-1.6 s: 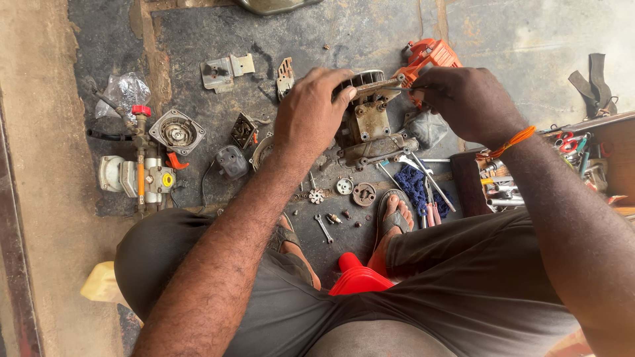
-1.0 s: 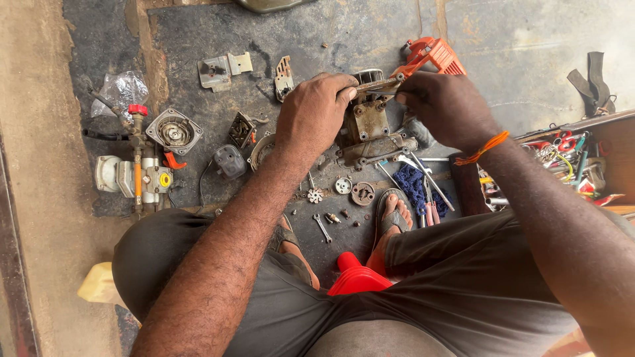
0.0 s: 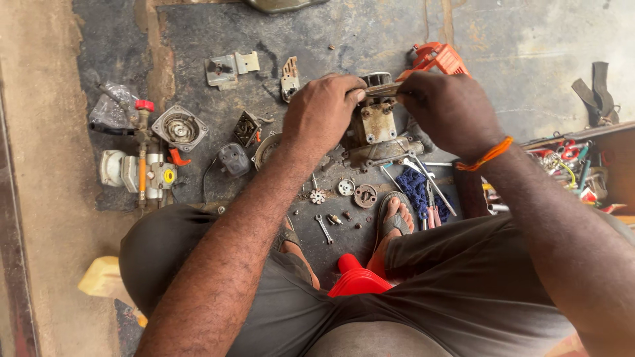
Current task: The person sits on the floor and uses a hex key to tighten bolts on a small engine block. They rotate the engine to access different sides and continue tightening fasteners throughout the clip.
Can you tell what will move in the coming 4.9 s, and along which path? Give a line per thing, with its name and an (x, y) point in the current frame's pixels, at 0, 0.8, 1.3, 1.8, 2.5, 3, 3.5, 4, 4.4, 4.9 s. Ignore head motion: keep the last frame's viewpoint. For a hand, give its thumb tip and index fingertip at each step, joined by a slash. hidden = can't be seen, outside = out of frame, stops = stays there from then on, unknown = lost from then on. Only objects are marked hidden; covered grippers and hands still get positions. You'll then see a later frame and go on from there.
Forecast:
small hex key: (388, 95) (414, 94) (412, 93) (404, 95) (427, 126) hidden hidden hidden (341, 204) (341, 204)
left hand: (360, 97)/(359, 90) (361, 94)/(357, 87) (361, 95)/(358, 88) (361, 96)/(361, 91) (361, 110)/(352, 89) (362, 123)/(352, 89) (359, 112)/(343, 78) (372, 105)/(355, 67) (366, 106)/(350, 71) (368, 119)/(354, 103)
right hand: (400, 99)/(402, 96) (433, 99)/(428, 88) (429, 105)/(424, 94) (410, 101)/(414, 95) (417, 134)/(418, 126) (441, 169)/(439, 163) (391, 205)/(395, 208) (337, 199)/(338, 200) (351, 225)/(359, 217) (397, 108)/(411, 108)

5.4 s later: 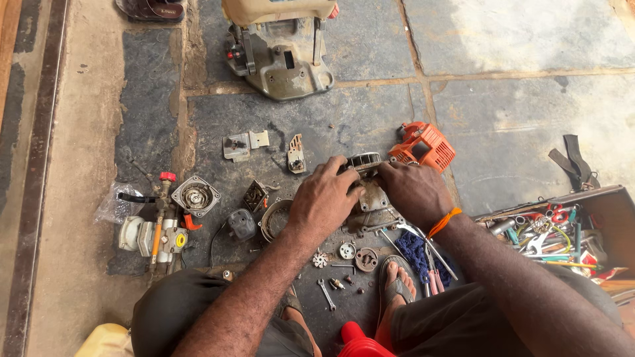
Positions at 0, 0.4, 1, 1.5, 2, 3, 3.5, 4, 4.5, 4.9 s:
left hand: (362, 195)/(351, 178) (362, 199)/(357, 178) (361, 199)/(357, 179) (362, 197)/(357, 179) (363, 198)/(356, 179) (368, 187)/(373, 178) (378, 189)/(370, 172) (374, 187)/(370, 176) (371, 189)/(376, 179) (381, 186)/(372, 168)
right hand: (377, 180)/(381, 173) (385, 187)/(386, 175) (376, 188)/(387, 179) (393, 188)/(374, 171) (382, 184)/(377, 171) (376, 233)/(382, 202) stops

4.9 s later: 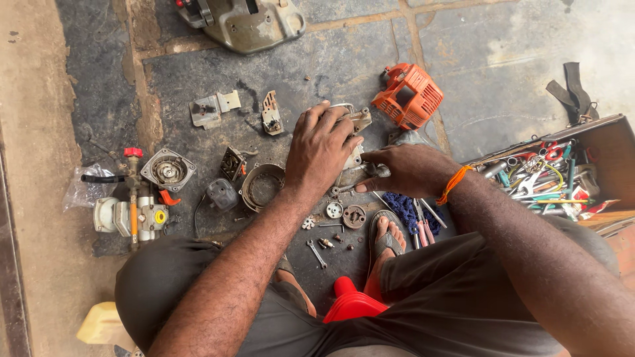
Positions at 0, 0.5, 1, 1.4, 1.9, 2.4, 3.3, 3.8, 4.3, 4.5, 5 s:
small metal engine block: (348, 152) (354, 152) (354, 151) (355, 151) (354, 150) (353, 153) (351, 152) (352, 153) (353, 153) (359, 148) (362, 146)
left hand: (361, 142)/(351, 123) (356, 146)/(360, 134) (352, 148)/(365, 129) (356, 146)/(356, 133) (350, 146)/(363, 130) (359, 145)/(356, 126) (356, 146)/(357, 134) (354, 145)/(358, 134) (354, 149)/(360, 136) (363, 145)/(365, 133) (372, 139)/(371, 124)
right hand: (358, 193)/(365, 159) (504, 185)/(491, 126) (487, 193)/(489, 136) (469, 181)/(474, 140) (445, 170)/(441, 139) (367, 189)/(376, 147) (351, 195)/(369, 154) (349, 195)/(369, 155) (351, 197)/(370, 155) (385, 191)/(402, 155) (369, 228)/(376, 194)

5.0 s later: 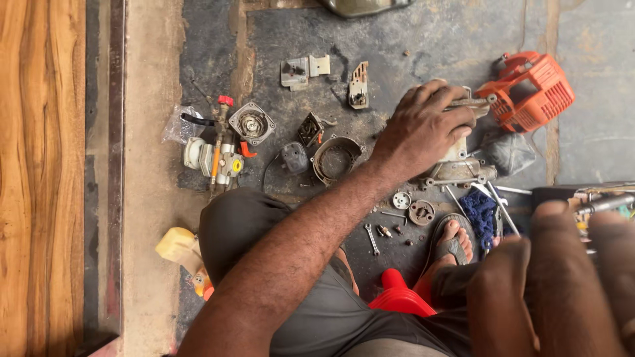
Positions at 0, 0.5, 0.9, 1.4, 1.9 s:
small metal engine block: (452, 141) (453, 141) (455, 141) (445, 144) (438, 143)
left hand: (468, 136)/(470, 119) (461, 135)/(469, 125) (469, 138)/(478, 115) (462, 140)/(462, 112) (429, 143)/(430, 120)
right hand: (453, 235)/(475, 201) (444, 245)/(460, 204) (482, 251)/(504, 204) (485, 143)/(485, 129) (449, 132)/(467, 130)

